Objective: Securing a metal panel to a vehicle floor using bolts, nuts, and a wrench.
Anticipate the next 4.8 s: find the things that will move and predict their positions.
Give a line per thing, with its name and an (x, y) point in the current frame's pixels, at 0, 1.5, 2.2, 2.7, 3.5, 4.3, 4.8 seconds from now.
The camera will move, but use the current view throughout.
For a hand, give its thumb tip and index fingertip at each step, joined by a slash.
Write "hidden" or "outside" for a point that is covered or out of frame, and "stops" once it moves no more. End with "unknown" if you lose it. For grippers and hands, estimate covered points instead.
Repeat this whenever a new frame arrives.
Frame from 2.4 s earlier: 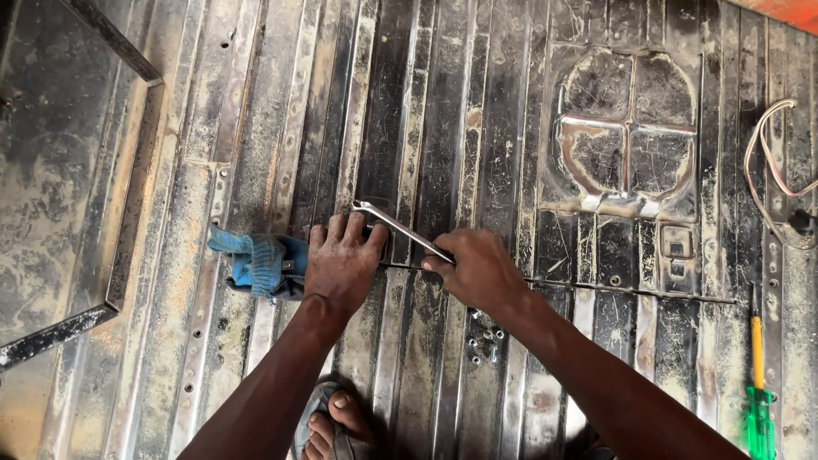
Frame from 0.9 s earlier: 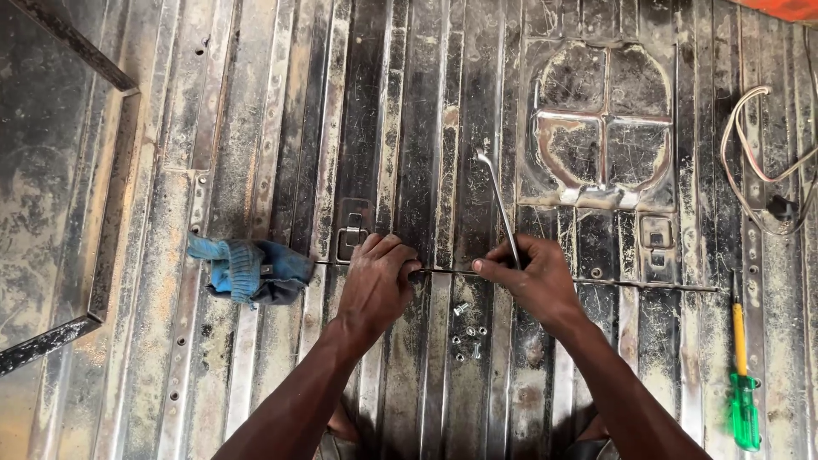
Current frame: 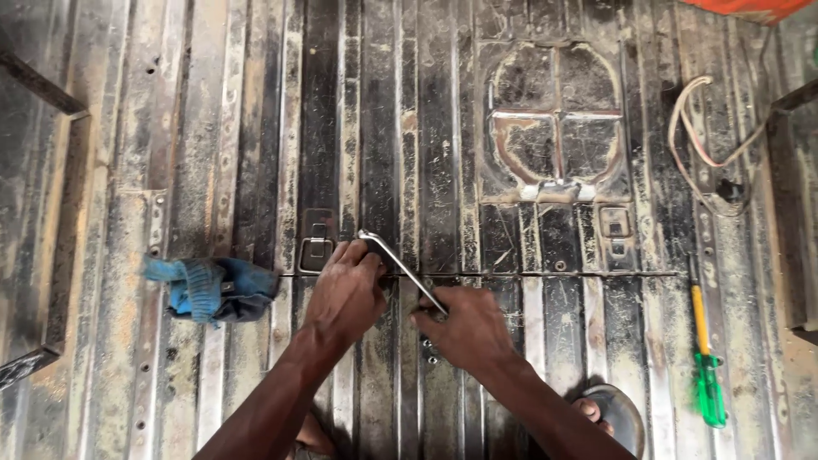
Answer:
silver ring wrench: (406, 272) (447, 253) (422, 241) (420, 222) (378, 347) (413, 219) (369, 333)
left hand: (374, 277)/(375, 268) (361, 268)/(376, 262) (363, 256)/(375, 251) stops
right hand: (420, 317)/(422, 311) (492, 248)/(482, 260) (449, 224)/(480, 237) (441, 199)/(454, 197) (380, 365)/(373, 361) (431, 198)/(441, 205) (362, 346)/(367, 348)

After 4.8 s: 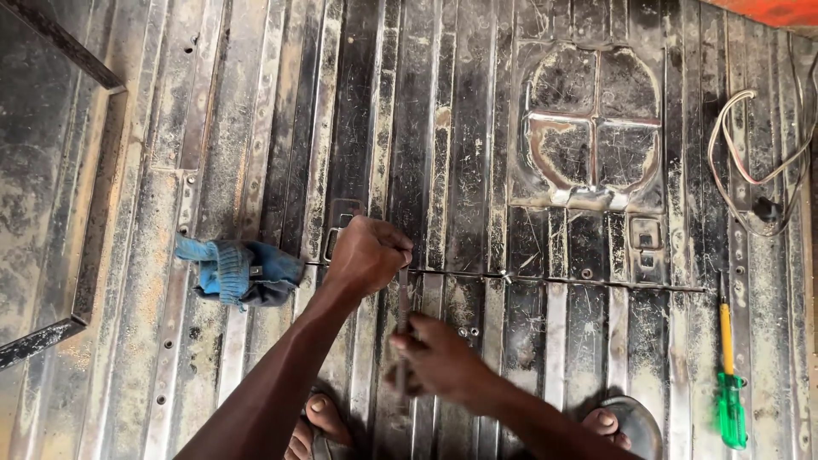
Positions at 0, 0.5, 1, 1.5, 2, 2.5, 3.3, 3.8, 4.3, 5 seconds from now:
silver ring wrench: (404, 335) (462, 246) (459, 237) (466, 295) (431, 335) (381, 276) (484, 177) (451, 206) (417, 196) (466, 241)
blue and grey rag: (240, 271) (240, 271) (240, 271) (240, 271) (240, 271) (240, 271) (100, 306) (116, 344) stops
left hand: (401, 254)/(411, 247) (398, 256)/(410, 247) (401, 252)/(408, 243) (397, 255)/(413, 247) (400, 245)/(415, 242) (390, 192)/(387, 188) (165, 290)/(183, 269) (392, 264)/(396, 260) (394, 270)/(395, 266) (398, 269)/(398, 262)
right hand: (397, 347)/(400, 349) (488, 246)/(476, 246) (484, 235)/(481, 237) (488, 339)/(482, 333) (442, 424)/(437, 385) (324, 320)/(329, 314) (511, 112)/(494, 138) (476, 149)/(461, 158) (426, 139)/(413, 149) (519, 212)/(522, 210)

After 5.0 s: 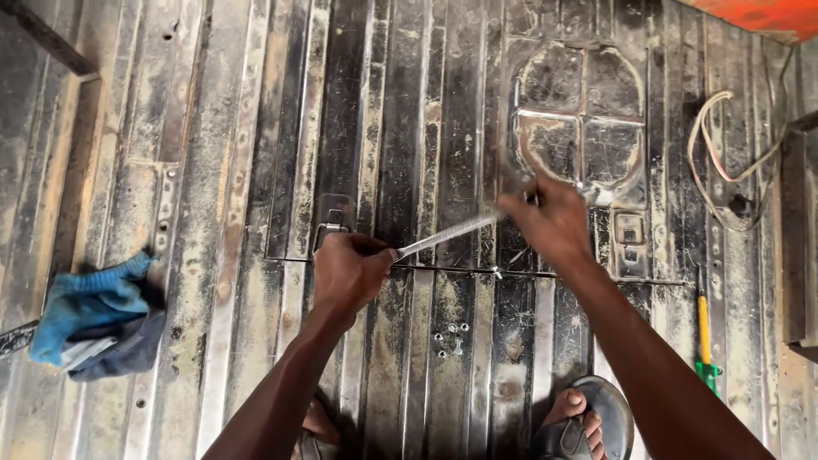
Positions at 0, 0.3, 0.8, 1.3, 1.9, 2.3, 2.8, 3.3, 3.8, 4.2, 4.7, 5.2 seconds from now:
silver ring wrench: (458, 230) (468, 284) (367, 329) (408, 206) (452, 332) (446, 285) (440, 224) (405, 283) (367, 349) (360, 358) (415, 305) (451, 296)
small silver bolt: hidden hidden hidden (409, 268) (406, 272) (404, 275) (402, 278) hidden hidden hidden hidden (448, 271)
small silver bolt: (497, 272) (497, 272) (497, 272) (497, 272) (497, 272) (497, 272) (497, 272) (497, 272) (497, 272) (497, 272) (566, 286) (652, 289)
left hand: (389, 258)/(389, 251) (397, 256)/(394, 251) (389, 252)/(395, 248) (346, 179)/(354, 187) (396, 270)/(399, 275) (403, 257)/(405, 262) (373, 236)/(376, 245) (380, 266)/(393, 259) (381, 277)/(390, 267) (403, 291)/(388, 280) (442, 245)/(425, 266) (516, 284)/(504, 291)
right hand: (510, 202)/(514, 200) (522, 304)/(531, 314) (329, 403)/(355, 393) (390, 121)/(398, 134) (510, 392)/(507, 379) (287, 416)/(263, 363) (470, 160)/(470, 149) (430, 404)/(438, 384) (366, 389)/(331, 357) (419, 329)/(428, 314) (558, 293)/(552, 285) (642, 286)/(636, 274)

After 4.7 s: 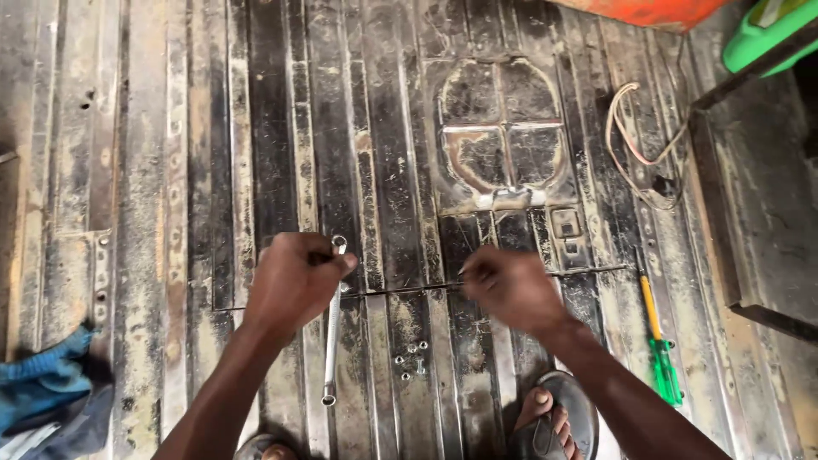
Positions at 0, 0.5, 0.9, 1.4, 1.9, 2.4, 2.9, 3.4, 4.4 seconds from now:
silver ring wrench: (334, 322) (373, 306) (360, 294) (366, 281) (374, 279) (390, 264) (417, 258) (422, 262) (242, 215)
small silver bolt: (465, 276) (532, 264) hidden hidden hidden (530, 272) (534, 274) hidden hidden
left hand: (349, 260)/(337, 283) (430, 283)/(423, 292) (421, 289)/(421, 267) (425, 286)/(427, 265) (436, 279)/(434, 271) (469, 279)/(450, 256) (489, 290)/(478, 274) (491, 286)/(477, 268) (363, 245)/(334, 234)
right hand: (472, 284)/(467, 277) (539, 263)/(533, 254) (603, 219)/(599, 218) (558, 204)/(560, 206) (557, 213)/(557, 213) (540, 277)/(535, 269) (551, 273)/(540, 267) (536, 273)/(549, 281) (530, 262)/(549, 259)

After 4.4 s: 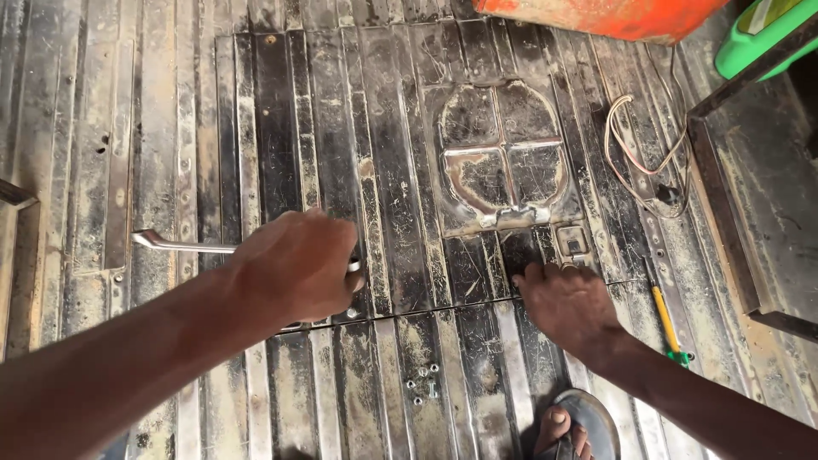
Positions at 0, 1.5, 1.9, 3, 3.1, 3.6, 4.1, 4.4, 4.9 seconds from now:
silver ring wrench: (236, 250) (605, 244) (598, 248) (545, 314) (527, 363) (559, 296) (593, 223) (589, 219) (582, 211)
left hand: (353, 273)/(325, 263) (527, 269)/(535, 265) (522, 273)/(531, 266) (520, 270)/(532, 268) (525, 269)/(537, 268) (529, 275)/(538, 264) (520, 270)/(519, 269) (523, 272)/(518, 271) (529, 261)/(519, 258)
right hand: (525, 279)/(544, 276) (560, 259)/(563, 262) (561, 263)/(562, 261) (538, 291)/(525, 318) (532, 294)/(521, 314) (552, 273)/(544, 292) (539, 276)/(529, 267) (534, 278)/(536, 298) (559, 269)/(542, 280)

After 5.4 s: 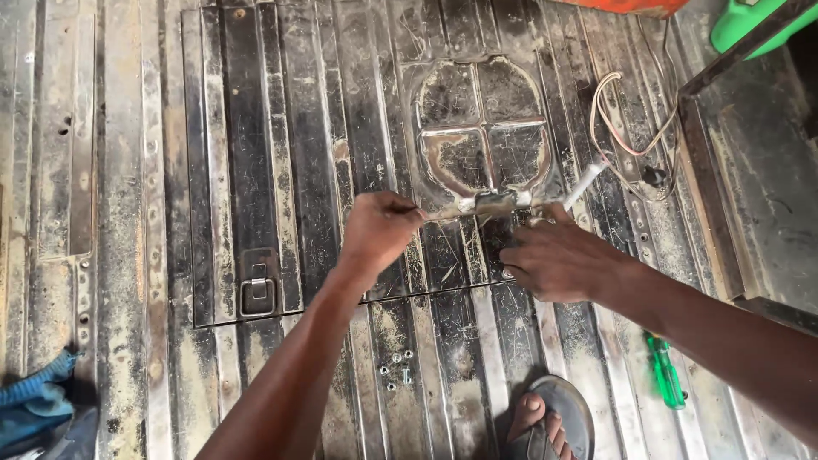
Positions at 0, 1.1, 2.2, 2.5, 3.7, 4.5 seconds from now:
silver ring wrench: (566, 203) (526, 185) (521, 251) (516, 223) hidden hidden
small silver bolt: (406, 376) (406, 376) (406, 376) (374, 304) outside outside
left hand: (420, 219)/(422, 220) (287, 221)/(291, 212) (237, 213)/(184, 218) (228, 202)/(171, 210) (289, 156)/(253, 146) (280, 159)/(254, 156)
right hand: (515, 276)/(526, 275) (498, 283)/(499, 269) (472, 263)/(476, 245) (385, 349)/(382, 325) outside outside

